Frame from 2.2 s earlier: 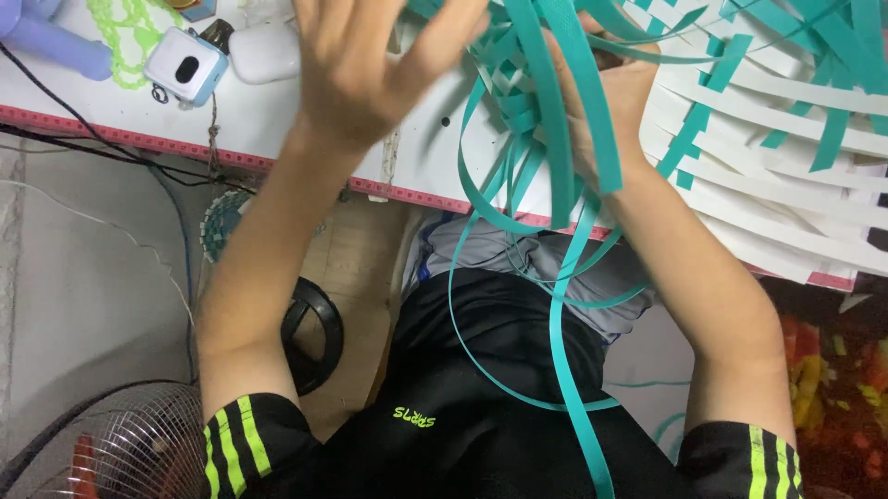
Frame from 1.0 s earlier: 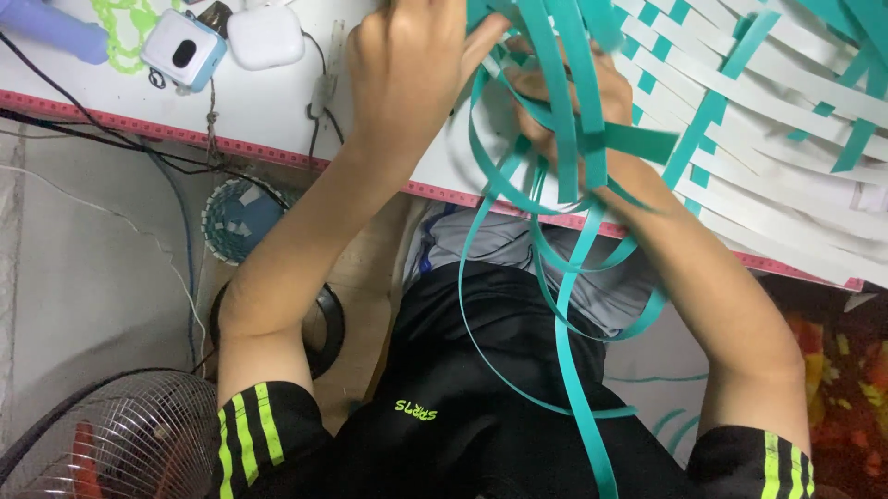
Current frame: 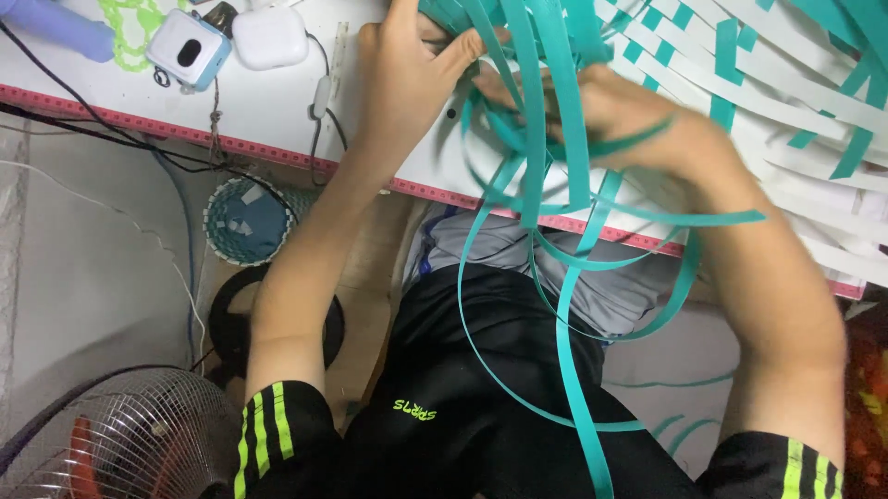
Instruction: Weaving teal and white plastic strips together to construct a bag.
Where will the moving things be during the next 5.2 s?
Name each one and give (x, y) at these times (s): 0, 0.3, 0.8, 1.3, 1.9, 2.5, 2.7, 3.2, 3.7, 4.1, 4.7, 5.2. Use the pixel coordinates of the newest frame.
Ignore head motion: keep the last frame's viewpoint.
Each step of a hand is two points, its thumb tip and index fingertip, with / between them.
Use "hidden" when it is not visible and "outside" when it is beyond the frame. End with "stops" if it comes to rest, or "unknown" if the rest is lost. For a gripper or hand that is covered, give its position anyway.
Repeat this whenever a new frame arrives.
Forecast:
partly woven teal and white bag: (527, 58) (522, 58) (510, 65) (512, 63) (511, 66) (504, 66) (508, 66) (508, 66) (513, 68) (522, 67) (515, 68) (513, 67)
left hand: (484, 32)/(452, 2) (485, 32)/outside (486, 45)/outside (494, 84)/outside (463, 84)/(465, 66) (422, 66)/(447, 63) (415, 89)/(421, 78) (469, 104)/(463, 72) (472, 101)/(466, 69) (473, 103)/(466, 66) (467, 96)/(463, 62) (463, 68)/(475, 47)
right hand: (531, 140)/(488, 82) (498, 76)/(499, 42) (508, 51)/(527, 103) (493, 53)/(535, 95) (495, 54)/(497, 89) (480, 59)/(487, 89) (487, 53)/(490, 76) (488, 49)/(496, 93) (496, 44)/(520, 93) (520, 29)/(562, 77) (517, 61)/(551, 87) (499, 53)/(505, 98)

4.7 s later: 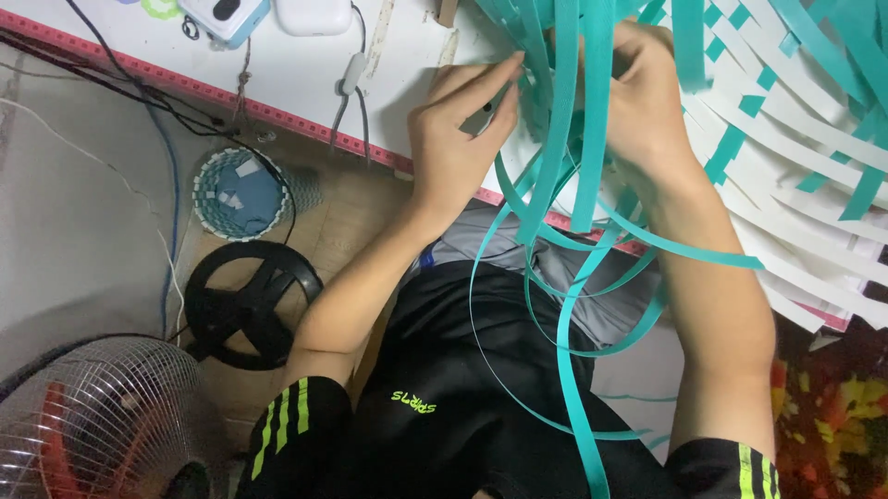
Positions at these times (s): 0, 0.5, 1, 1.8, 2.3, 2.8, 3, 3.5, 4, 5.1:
left hand: (511, 89)/(518, 54) (514, 60)/(525, 41) (523, 42)/(515, 58) (528, 68)/(526, 49) (510, 55)/(515, 68) (513, 59)/(493, 103) (528, 94)/(537, 86) (509, 78)/(517, 63) (532, 74)/(535, 51) (542, 78)/(540, 50)
right hand: (571, 60)/(606, 90) (556, 49)/(554, 95) (585, 43)/(609, 54) (565, 72)/(557, 63) (547, 78)/(549, 78) (567, 50)/(590, 9) (550, 60)/(625, 104) (556, 83)/(558, 104) (557, 83)/(553, 114) (561, 121)/(580, 134)

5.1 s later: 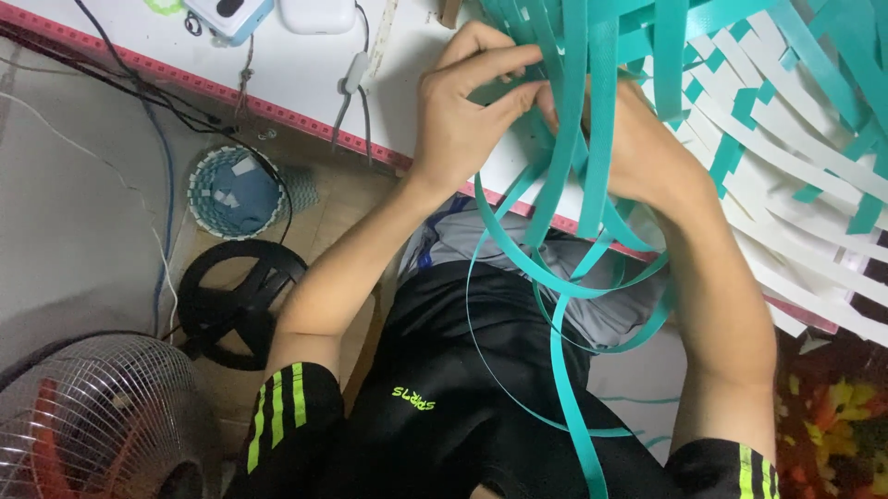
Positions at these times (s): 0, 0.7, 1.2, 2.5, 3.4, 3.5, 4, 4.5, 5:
left hand: (543, 81)/(541, 54) (544, 90)/(531, 73) (544, 82)/(535, 72) (534, 116)/(539, 104) (530, 133)/(526, 113) (533, 128)/(532, 108) (535, 115)/(530, 93) (521, 78)/(527, 70) (530, 85)/(536, 38)
right hand: (560, 124)/(579, 136) (563, 98)/(557, 103) (563, 88)/(564, 83) (565, 120)/(554, 97) (537, 106)/(548, 65) (548, 90)/(555, 101) (583, 82)/(599, 59) (567, 120)/(557, 67) (603, 110)/(567, 107)

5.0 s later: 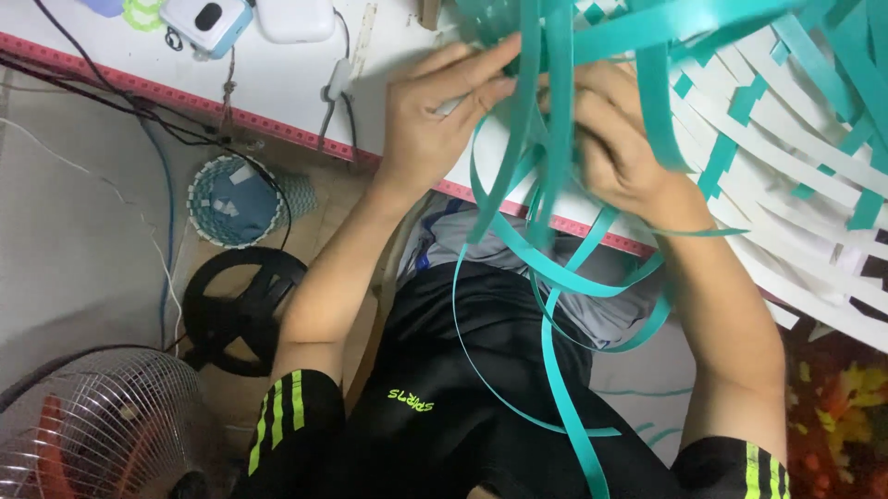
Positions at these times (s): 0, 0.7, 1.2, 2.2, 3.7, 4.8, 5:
partly woven teal and white bag: (552, 67) (563, 59) (559, 59) (566, 65) (580, 68) stops
left hand: (513, 85)/(514, 37) (467, 39)/(493, 41) (501, 78)/(479, 77) (537, 61)/(528, 39) (509, 17)/(499, 81) (583, 80)/(606, 57) (547, 79)/(584, 64)
right hand: (587, 107)/(551, 106) (572, 94)/(589, 115) (575, 68)/(576, 91) (568, 49)/(574, 55) (583, 74)/(593, 79) (601, 53)/(610, 80) (591, 63)/(642, 113)

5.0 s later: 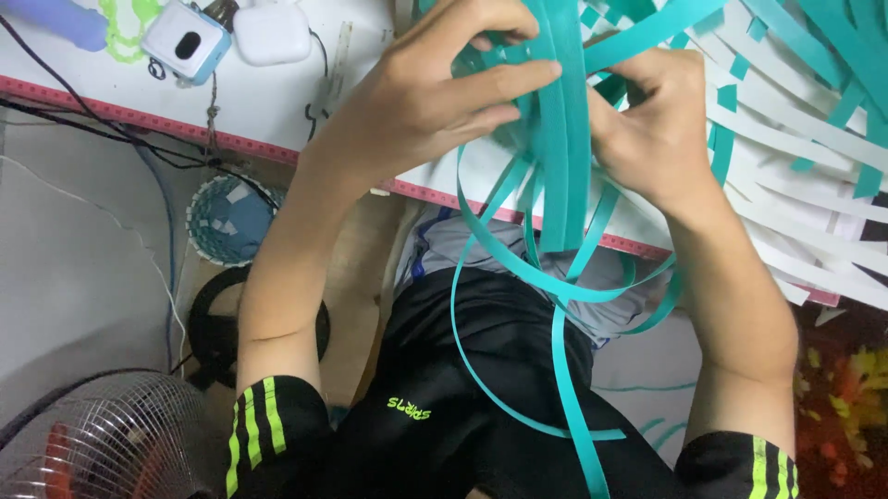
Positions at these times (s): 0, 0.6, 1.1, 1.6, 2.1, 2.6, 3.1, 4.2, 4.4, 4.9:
left hand: (517, 85)/(547, 69) (530, 41)/(545, 38) (514, 59)/outside (485, 48)/(523, 27) (488, 36)/(532, 37) (518, 67)/(523, 36) (518, 49)/(515, 78) (481, 31)/(386, 86) (468, 15)/(409, 75) (563, 70)/(504, 56)
right hand: (561, 66)/(615, 112) (547, 72)/(537, 79) (550, 57)/(546, 68) (552, 64)/(569, 55) (551, 52)/(578, 49) (566, 46)/(580, 36) (563, 58)/(587, 77) (560, 58)/(557, 53) (561, 61)/(561, 56) (563, 60)/(571, 45)

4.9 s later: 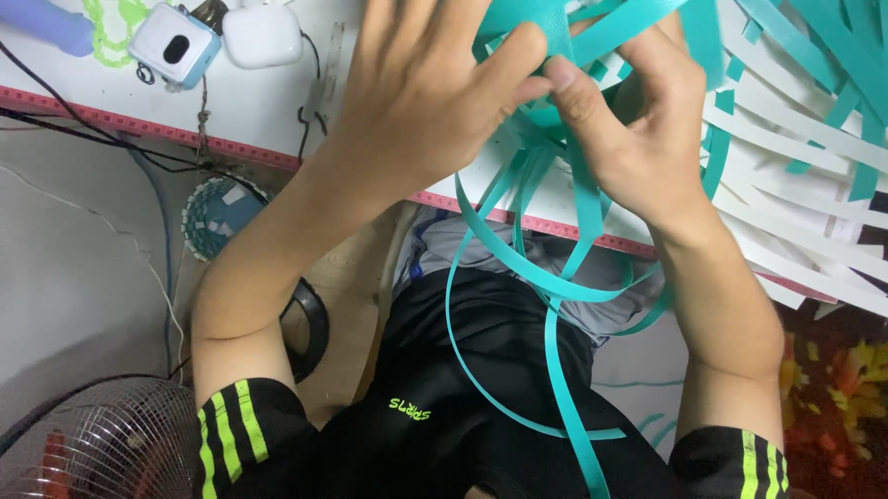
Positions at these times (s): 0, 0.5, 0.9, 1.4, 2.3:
partly woven teal and white bag: (552, 67) (571, 67) (571, 69) (559, 69) (562, 64)
left hand: (557, 72)/(497, 58) (578, 130)/outside (571, 125)/(623, 4) (543, 101)/(550, 11) (552, 93)/outside
right hand: (557, 61)/(565, 44) (576, 45)/(593, 72) (563, 80)/(580, 32) (562, 62)/outside (552, 61)/(579, 40)

